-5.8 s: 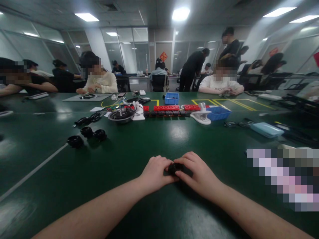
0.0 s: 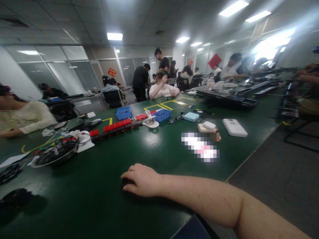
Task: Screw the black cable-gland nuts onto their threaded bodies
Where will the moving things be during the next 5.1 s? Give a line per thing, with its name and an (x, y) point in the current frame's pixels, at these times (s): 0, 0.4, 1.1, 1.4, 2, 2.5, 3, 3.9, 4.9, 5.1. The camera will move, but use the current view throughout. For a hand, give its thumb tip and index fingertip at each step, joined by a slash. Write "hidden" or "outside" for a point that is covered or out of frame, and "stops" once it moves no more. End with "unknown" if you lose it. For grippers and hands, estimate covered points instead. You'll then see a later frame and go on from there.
black threaded gland body: (125, 185) (125, 185) (118, 187) stops
right hand: (122, 190)/(120, 178) (122, 189)/(120, 179) (124, 187)/(117, 180) (122, 188)/(117, 183) (119, 194)/(118, 193) (125, 176)/(129, 182) (123, 188)/(120, 180) (124, 189)/(120, 182) (124, 185)/(121, 180) (123, 185)/(120, 180)

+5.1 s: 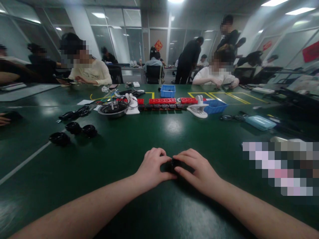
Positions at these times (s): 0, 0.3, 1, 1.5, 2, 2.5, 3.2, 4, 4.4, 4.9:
right hand: (177, 167)/(173, 160) (176, 170)/(169, 161) (174, 177)/(166, 171) (176, 180)/(173, 184) (180, 161)/(182, 170) (177, 168)/(172, 156) (178, 170)/(172, 162) (178, 170)/(171, 161) (178, 171)/(170, 161) (170, 183)/(167, 176)

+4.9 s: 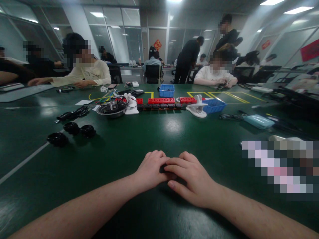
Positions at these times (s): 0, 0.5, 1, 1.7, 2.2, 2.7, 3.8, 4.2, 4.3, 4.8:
right hand: (169, 183)/(166, 176) (173, 179)/(179, 187) (180, 156)/(177, 161) (175, 170)/(171, 161) (176, 170)/(171, 159) (176, 168)/(172, 161) (171, 180)/(164, 167) (171, 188)/(165, 181) (172, 185)/(168, 183) (178, 164)/(182, 176)

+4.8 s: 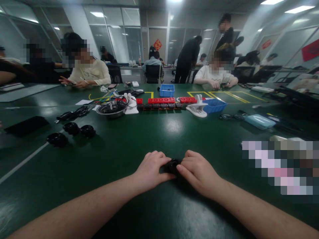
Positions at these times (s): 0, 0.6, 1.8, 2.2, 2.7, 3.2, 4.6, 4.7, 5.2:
black cable-gland nut: (174, 165) (174, 164) (173, 165) (173, 165) (173, 165) (171, 166) (169, 169) stops
right hand: (177, 165)/(182, 177) (175, 166)/(173, 159) (176, 167)/(172, 161) (176, 167)/(172, 161) (177, 168)/(172, 161) (176, 170)/(168, 162) (180, 158)/(178, 158) (179, 159)/(177, 159) (170, 179)/(167, 163)

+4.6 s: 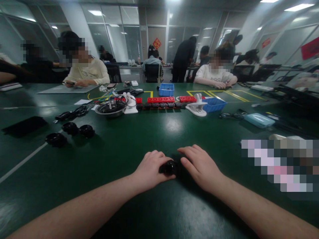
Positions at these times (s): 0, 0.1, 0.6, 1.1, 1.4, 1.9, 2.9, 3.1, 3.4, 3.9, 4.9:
black cable-gland nut: (169, 168) (166, 169) (168, 169) (176, 163) (173, 164) (174, 166) (176, 165) (174, 165) stops
right hand: (180, 158)/(177, 157) (178, 158)/(176, 158) (170, 178)/(167, 163) (174, 171)/(174, 162) (175, 170)/(174, 165) (175, 175)/(176, 165) (174, 173)/(172, 158) (175, 171)/(172, 162) (175, 170)/(172, 162) (172, 172)/(168, 163) (178, 164)/(181, 171)

